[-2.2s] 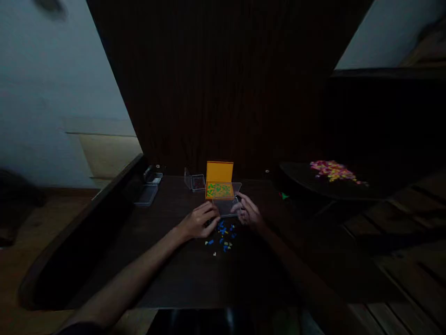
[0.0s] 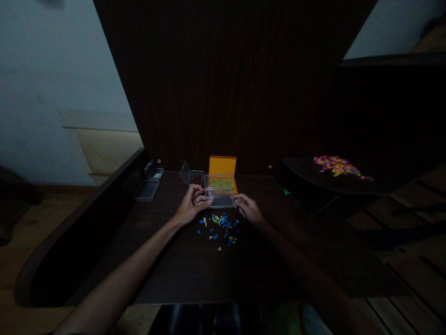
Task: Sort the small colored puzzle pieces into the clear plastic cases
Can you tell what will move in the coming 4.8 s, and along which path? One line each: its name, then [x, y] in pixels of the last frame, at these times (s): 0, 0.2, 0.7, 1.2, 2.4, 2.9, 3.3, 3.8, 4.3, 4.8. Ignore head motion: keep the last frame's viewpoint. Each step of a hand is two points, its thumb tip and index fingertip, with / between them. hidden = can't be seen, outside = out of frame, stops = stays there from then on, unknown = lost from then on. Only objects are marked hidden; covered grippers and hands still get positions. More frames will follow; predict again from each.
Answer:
large clear hinged plastic case: [221, 195] [215, 190] [212, 187] [213, 189] [217, 195] [218, 194] [214, 191] [212, 190] [210, 187] [209, 187]
small blue puzzle piece: hidden hidden hidden [226, 219] hidden [218, 197] [214, 195] [212, 193] [211, 189] [210, 189]
left hand: [211, 203]/[202, 193] [209, 199]/[204, 186] [207, 197]/[202, 181] [208, 197]/[203, 181] [213, 204]/[209, 185] [212, 204]/[209, 185] [209, 200]/[204, 183] [208, 199]/[203, 182] [205, 197]/[200, 180] [204, 195]/[198, 180]
right hand: [234, 199]/[230, 199] [227, 215]/[223, 210] [226, 219]/[223, 217] [226, 220]/[223, 220] [220, 197]/[212, 195] [227, 198]/[222, 198] [232, 215]/[228, 219] [231, 216]/[227, 220] [231, 218]/[226, 219] [233, 218]/[225, 216]

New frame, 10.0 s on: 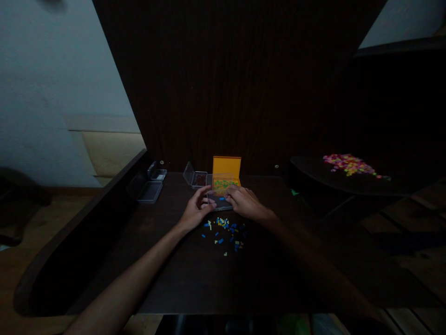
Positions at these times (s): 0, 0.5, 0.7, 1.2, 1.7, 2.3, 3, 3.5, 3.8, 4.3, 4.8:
small blue puzzle piece: hidden hidden hidden hidden hidden hidden [234, 222] [235, 203] [222, 201] [221, 202] [220, 204]
right hand: [228, 198]/[225, 199] [232, 197]/[224, 195] [235, 195]/[227, 194] [231, 201]/[225, 201] [235, 199]/[227, 199] [235, 226]/[229, 225] [236, 222]/[233, 223] [237, 206]/[234, 205] [225, 201]/[222, 202] [219, 202]/[215, 202] [218, 209]/[215, 206]

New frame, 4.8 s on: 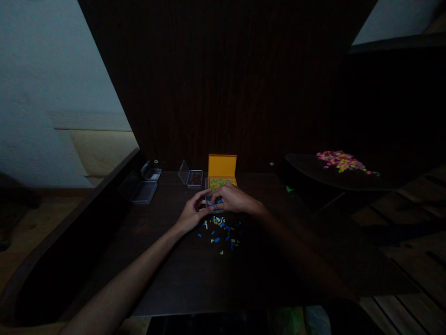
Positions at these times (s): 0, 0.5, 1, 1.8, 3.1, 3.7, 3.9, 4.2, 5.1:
left hand: [215, 208]/[212, 191] [215, 208]/[212, 190] [215, 209]/[213, 191] [210, 206]/[208, 189] [209, 205]/[207, 189] stops
right hand: [214, 208]/[211, 205] [213, 200]/[209, 201] [215, 201]/[213, 202] [212, 208]/[208, 209] [217, 202]/[214, 205] [221, 203]/[215, 204] [220, 203]/[215, 203] [219, 202]/[217, 205] [209, 216]/[208, 216]

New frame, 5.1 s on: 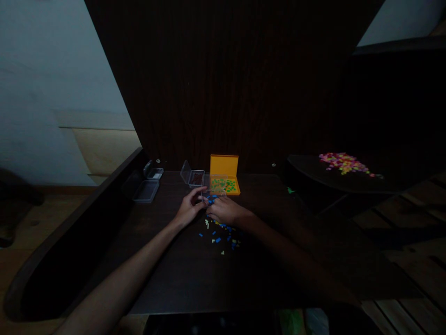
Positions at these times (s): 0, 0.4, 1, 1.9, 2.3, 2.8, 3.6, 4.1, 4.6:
right hand: [210, 216]/[209, 216] [214, 213]/[212, 212] [225, 201]/[222, 204] [227, 225]/[223, 226] [228, 225]/[225, 223] [228, 216]/[227, 216] [224, 198]/[222, 199] [224, 200]/[221, 201] [231, 198]/[227, 199]

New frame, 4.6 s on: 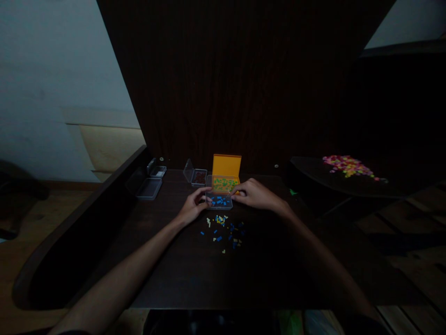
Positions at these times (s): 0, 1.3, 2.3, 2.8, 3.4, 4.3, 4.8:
right hand: [233, 198]/[229, 198] [245, 219]/[238, 218] [243, 227]/[240, 223] [240, 223]/[237, 226] [228, 200]/[226, 200] [213, 198]/[208, 199] [225, 198]/[217, 196]

